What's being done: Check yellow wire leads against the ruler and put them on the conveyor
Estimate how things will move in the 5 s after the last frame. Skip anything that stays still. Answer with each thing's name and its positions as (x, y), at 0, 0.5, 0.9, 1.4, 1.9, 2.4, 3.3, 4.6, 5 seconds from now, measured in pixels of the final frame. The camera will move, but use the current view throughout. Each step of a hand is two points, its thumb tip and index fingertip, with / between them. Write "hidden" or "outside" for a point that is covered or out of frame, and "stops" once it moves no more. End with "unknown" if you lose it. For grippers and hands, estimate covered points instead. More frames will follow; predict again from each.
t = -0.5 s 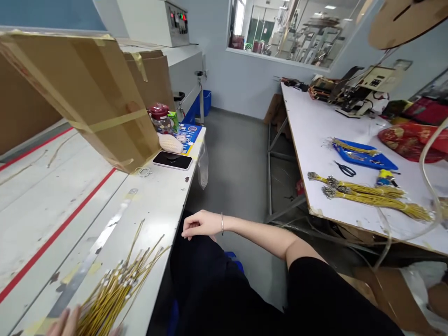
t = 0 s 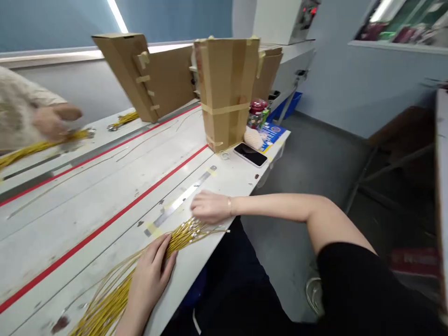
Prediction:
single yellow wire lead: hidden hidden hidden hidden (115, 274) (148, 228) (161, 210) (167, 215) (163, 220)
right hand: (194, 220)/(196, 223) (183, 269)/(186, 263) (167, 209)/(172, 212) (138, 255)/(147, 253) (107, 269)/(109, 270) unknown

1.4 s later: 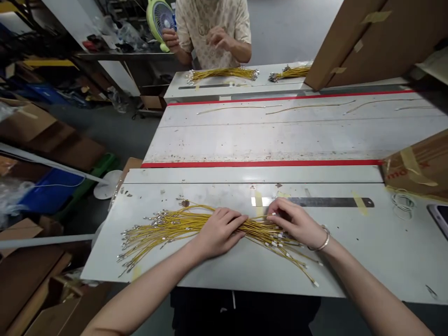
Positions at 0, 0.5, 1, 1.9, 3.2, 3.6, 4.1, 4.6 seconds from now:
single yellow wire lead: hidden (259, 222) (309, 215) (308, 197) (300, 202) (291, 201) (288, 200) (280, 201)
left hand: (244, 232)/(248, 217) (255, 225)/(257, 230) (220, 222)/(223, 225) (240, 191)/(242, 196) (253, 224)/(255, 199) (252, 223)/(256, 197) (253, 224)/(255, 197) (253, 224)/(252, 201)

